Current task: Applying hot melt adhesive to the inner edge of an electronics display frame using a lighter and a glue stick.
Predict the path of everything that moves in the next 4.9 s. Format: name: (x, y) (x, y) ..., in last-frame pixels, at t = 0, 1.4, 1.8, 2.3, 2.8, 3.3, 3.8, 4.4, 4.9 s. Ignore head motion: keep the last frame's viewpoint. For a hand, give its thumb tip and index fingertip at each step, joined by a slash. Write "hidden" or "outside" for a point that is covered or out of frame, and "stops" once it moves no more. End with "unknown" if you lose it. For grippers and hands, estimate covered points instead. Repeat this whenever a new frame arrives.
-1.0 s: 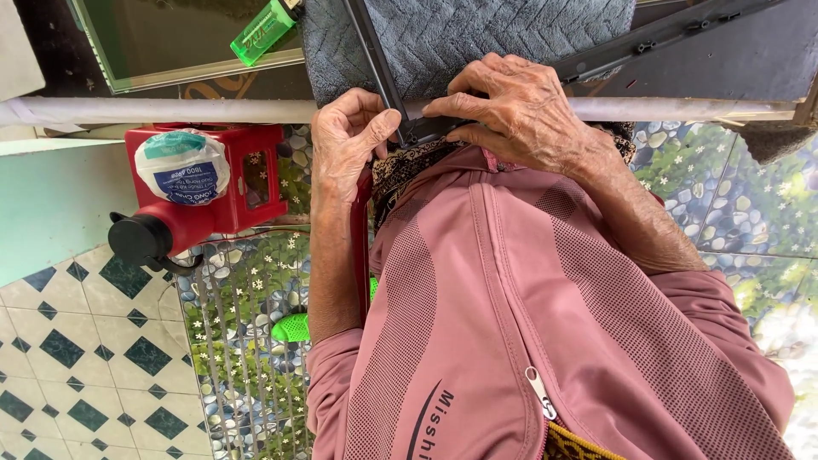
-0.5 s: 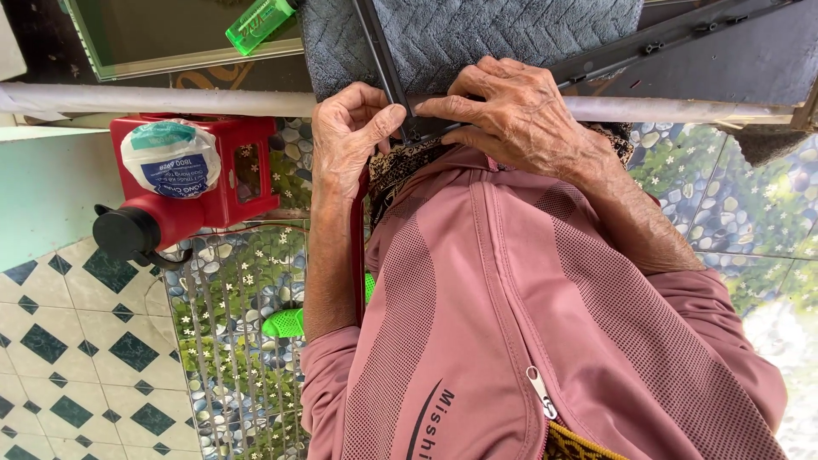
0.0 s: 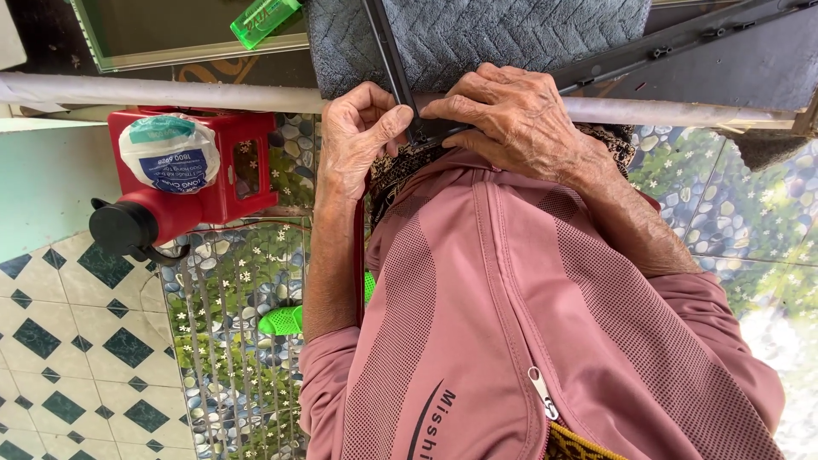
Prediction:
left hand: (411, 108)/(398, 118) (404, 105)/(399, 118) (407, 112)/(396, 124) (412, 110)/(398, 124) (411, 110)/(398, 124) (408, 109)/(397, 124) (408, 121)/(399, 128) (409, 127)/(402, 136) (409, 127)/(403, 135)

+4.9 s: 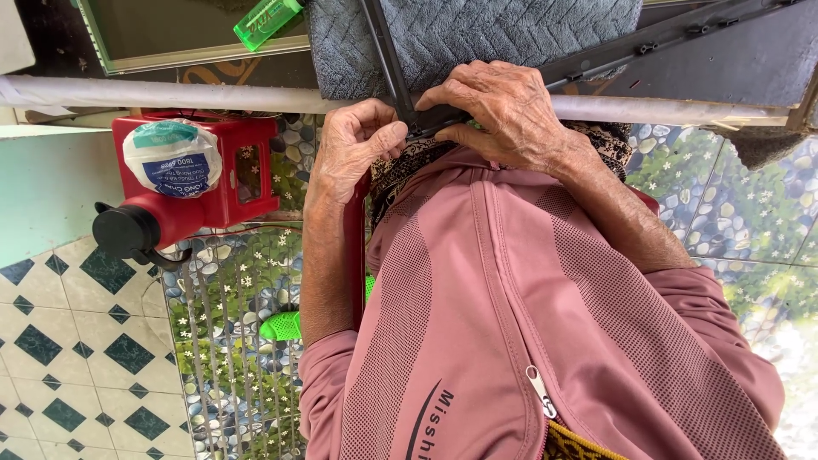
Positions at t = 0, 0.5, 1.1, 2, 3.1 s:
black plastic display frame: (583, 63) (582, 63) (571, 39) (576, 17) (567, 23)
left hand: (406, 125)/(400, 134) (409, 123)/(399, 133) (388, 93)/(392, 106) (381, 78)/(384, 84) (367, 77)/(379, 91)
right hand: (431, 133)/(424, 103) (432, 129)/(427, 101) (414, 102)/(415, 66) (414, 86)/(407, 43) (416, 87)/(404, 39)

